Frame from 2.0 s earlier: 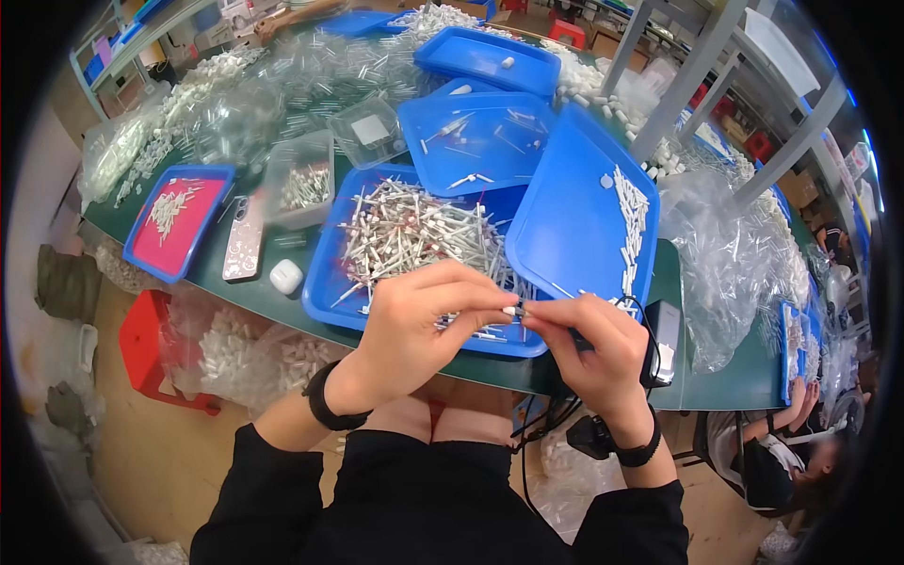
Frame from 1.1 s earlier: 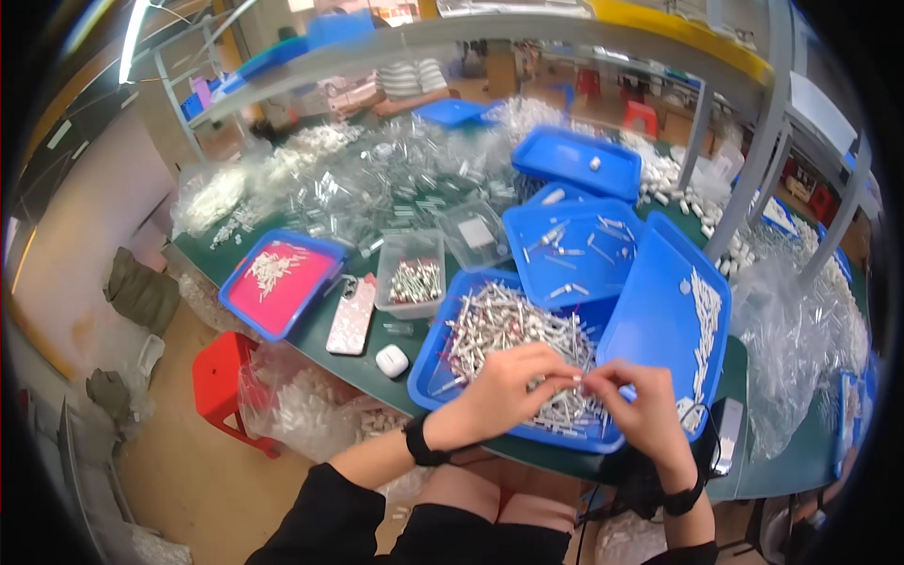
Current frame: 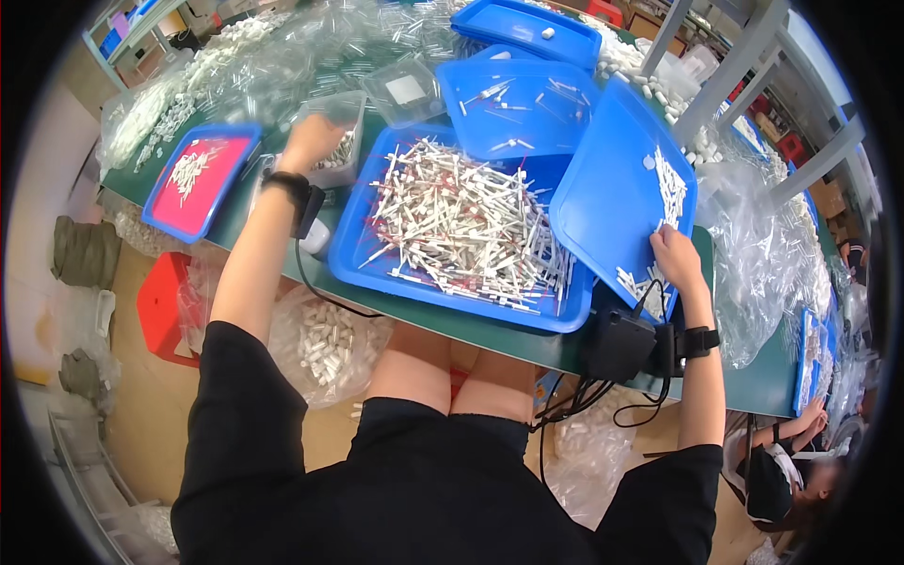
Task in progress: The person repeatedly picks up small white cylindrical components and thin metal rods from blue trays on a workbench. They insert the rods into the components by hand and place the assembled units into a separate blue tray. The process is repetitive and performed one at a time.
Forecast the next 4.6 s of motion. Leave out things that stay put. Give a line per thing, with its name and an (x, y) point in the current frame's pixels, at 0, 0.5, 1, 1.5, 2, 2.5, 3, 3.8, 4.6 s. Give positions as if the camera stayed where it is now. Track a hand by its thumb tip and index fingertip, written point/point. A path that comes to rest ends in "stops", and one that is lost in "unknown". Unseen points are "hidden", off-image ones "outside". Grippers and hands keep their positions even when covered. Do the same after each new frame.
thin rod with white collar: hidden (331, 97) (584, 294) (587, 317) (571, 330) (555, 330) hidden hidden hidden
small white cylindrical sleeve: hidden hidden (633, 292) (635, 331) (590, 335) (570, 334) hidden hidden hidden
left hand: (340, 138)/(335, 138) (328, 104)/(326, 96) (527, 290)/(556, 274) (508, 310)/(552, 298) (513, 331)/(550, 312) (502, 325)/(538, 311) (338, 117)/(340, 116) (334, 135)/(340, 136) (554, 251)/(562, 251)
right hand: (654, 233)/(660, 242) (708, 225)/(701, 221) (634, 295)/(629, 281) (633, 335)/(627, 320) (587, 338)/(599, 326) (532, 347)/(564, 289) (674, 245)/(678, 239) (664, 237)/(662, 226) (649, 285)/(654, 250)

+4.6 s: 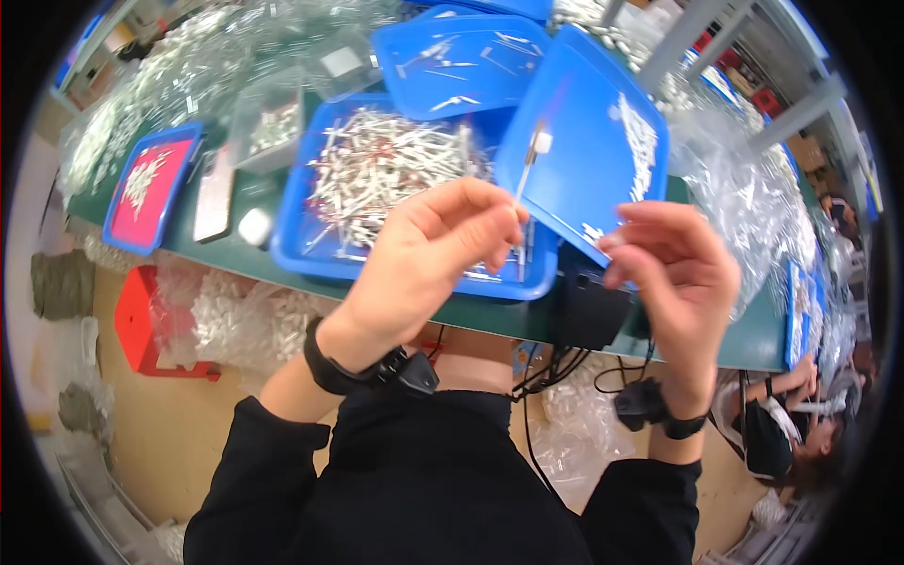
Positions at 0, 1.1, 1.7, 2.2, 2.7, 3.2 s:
thin rod with white collar: (530, 164) (511, 258) (520, 296) (511, 311) (501, 308) (394, 150)
small white cylindrical sleeve: (607, 242) (587, 284) (579, 308) (532, 312) (529, 312) hidden
left hand: (499, 214)/(512, 214) (499, 269)/(485, 244) (496, 305)/(485, 292) (490, 309)/(490, 299) (481, 313)/(476, 299) (396, 158)/(382, 138)
right hand: (620, 246)/(623, 206) (580, 299)/(584, 265) (583, 314)/(579, 286) (531, 311)/(540, 298) (506, 325)/(526, 293) (626, 167)/(621, 145)

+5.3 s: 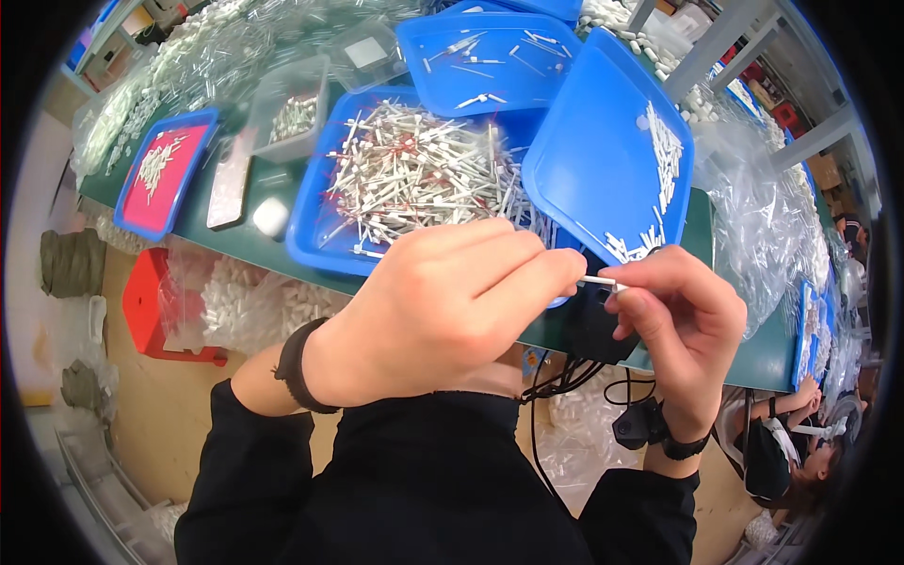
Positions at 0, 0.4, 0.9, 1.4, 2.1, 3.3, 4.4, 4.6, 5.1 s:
thin rod with white collar: (593, 280) (578, 288) (550, 302) (505, 206) hidden hidden hidden hidden hidden
small white cylindrical sleeve: (619, 288) (600, 297) (575, 307) (525, 210) hidden hidden hidden hidden hidden
thin rod with white collar: hidden hidden hidden hidden hidden (554, 212) (448, 129) hidden hidden
small white cylindrical sleeve: hidden hidden hidden hidden hidden (609, 250) (467, 134) hidden hidden
left hand: (531, 289)/(570, 255) (532, 290)/(566, 250) (511, 301)/(534, 281) (467, 211)/(477, 190) (301, 107)/(294, 109) (557, 236)/(552, 197) (436, 155)/(443, 122) (336, 102)/(324, 86) (312, 103)/(305, 101)
right hand: (617, 290)/(609, 269) (592, 292)/(586, 278) (562, 306)/(582, 291) (574, 261)/(598, 205) (651, 212)/(653, 207) (614, 261)/(611, 238) (623, 178)/(626, 127) (675, 192)/(683, 180) (659, 203)/(669, 193)

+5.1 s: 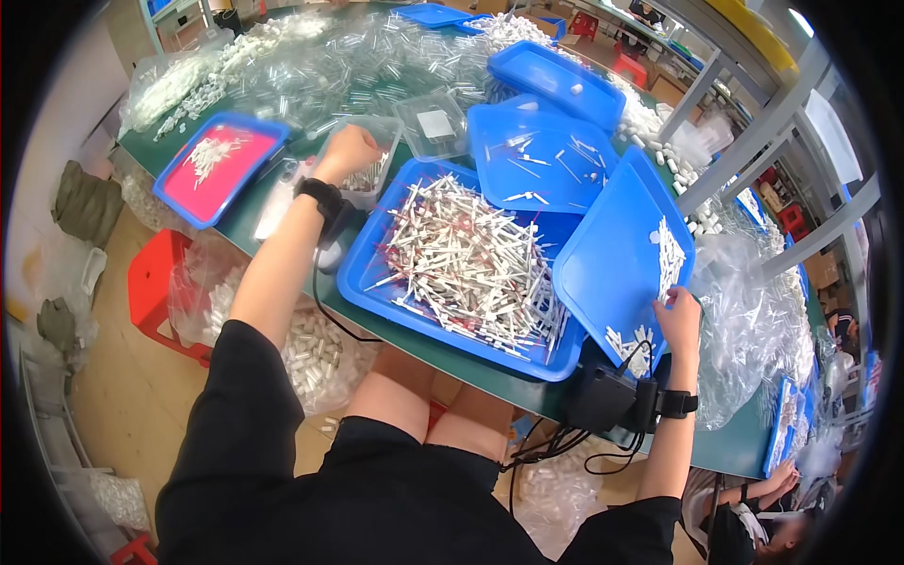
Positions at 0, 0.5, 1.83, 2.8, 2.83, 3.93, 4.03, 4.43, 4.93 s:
thin rod with white collar: hidden (456, 150) (557, 345) hidden hidden hidden hidden hidden hidden
thin rod with white collar: hidden hidden hidden hidden hidden (499, 249) (538, 285) (566, 326) (565, 340)
small white cylindrical sleeve: hidden hidden hidden hidden hidden (697, 280) (675, 311) (601, 359) (614, 361)
left hand: (376, 155)/(370, 150) (417, 143)/(418, 130) (533, 335)/(547, 333) (361, 166)/(368, 161) (361, 169)/(368, 166) (483, 221)/(492, 212) (510, 254)/(509, 241) (543, 310)/(532, 285) (534, 338)/(528, 322)
right hand: (655, 304)/(665, 297) (664, 290)/(666, 287) (575, 350)/(583, 343) (654, 300)/(659, 289) (653, 298)/(656, 288) (700, 291)/(696, 281) (677, 327)/(672, 309) (601, 369)/(596, 350) (612, 367)/(605, 352)

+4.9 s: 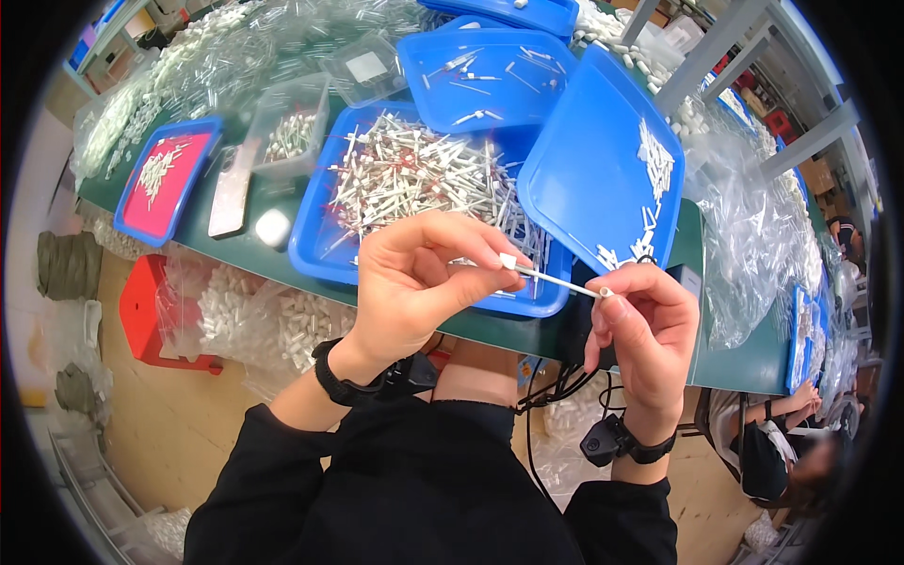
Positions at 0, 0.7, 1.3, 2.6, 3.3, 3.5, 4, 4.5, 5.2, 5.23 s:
thin rod with white collar: (537, 274) (531, 293) (509, 300) hidden hidden hidden hidden hidden hidden hidden
small white cylindrical sleeve: (606, 292) (545, 297) (528, 301) hidden hidden hidden hidden hidden hidden hidden
thin rod with white collar: hidden hidden hidden hidden hidden (552, 199) (538, 243) (521, 254) (519, 279) (519, 279)
left hand: (498, 278)/(483, 260) (504, 301)/(505, 293) (480, 303)/(478, 294) (293, 113)/(294, 114) (374, 115)/(397, 136) (547, 257)/(561, 261) (521, 253)/(534, 218) (502, 263)/(500, 245) (499, 283)/(486, 267) (498, 283)/(487, 267)
right hand: (604, 300)/(593, 281) (555, 300)/(558, 293) (532, 307)/(536, 295) (653, 209)/(656, 207) (685, 215)/(670, 172) (578, 260)/(553, 239) (590, 267)/(574, 249) (620, 265)/(598, 263) (588, 289)/(587, 260) (588, 290)/(587, 261)

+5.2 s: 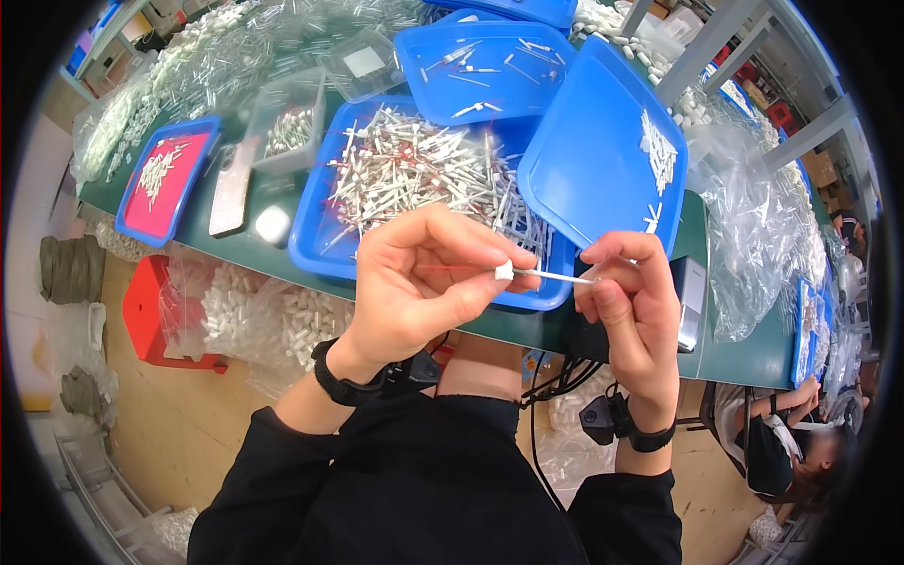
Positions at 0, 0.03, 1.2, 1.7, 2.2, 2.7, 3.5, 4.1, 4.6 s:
thin rod with white collar: (520, 271) (520, 271) (528, 283) (521, 301) hidden hidden hidden hidden hidden
small white cylindrical sleeve: (597, 282) (598, 283) (548, 287) (536, 302) hidden hidden hidden hidden hidden
thin rod with white collar: hidden hidden hidden hidden hidden hidden (443, 108) (577, 259) (577, 266)
small white cylindrical sleeve: hidden hidden hidden hidden hidden hidden (690, 188) (636, 266) (617, 275)
left hand: (499, 275)/(486, 258) (499, 275)/(486, 259) (502, 294)/(506, 278) (497, 313)/(501, 298) (303, 111)/(305, 100) (301, 120)/(302, 124) (404, 136)/(443, 104) (515, 252)/(543, 240) (508, 261)/(543, 247)
right hand: (591, 280)/(589, 251) (591, 281)/(589, 252) (557, 289)/(563, 282) (534, 308)/(544, 294) (668, 205)/(673, 196) (657, 211)/(657, 202) (696, 205)/(696, 179) (634, 275)/(631, 251) (618, 282)/(614, 263)

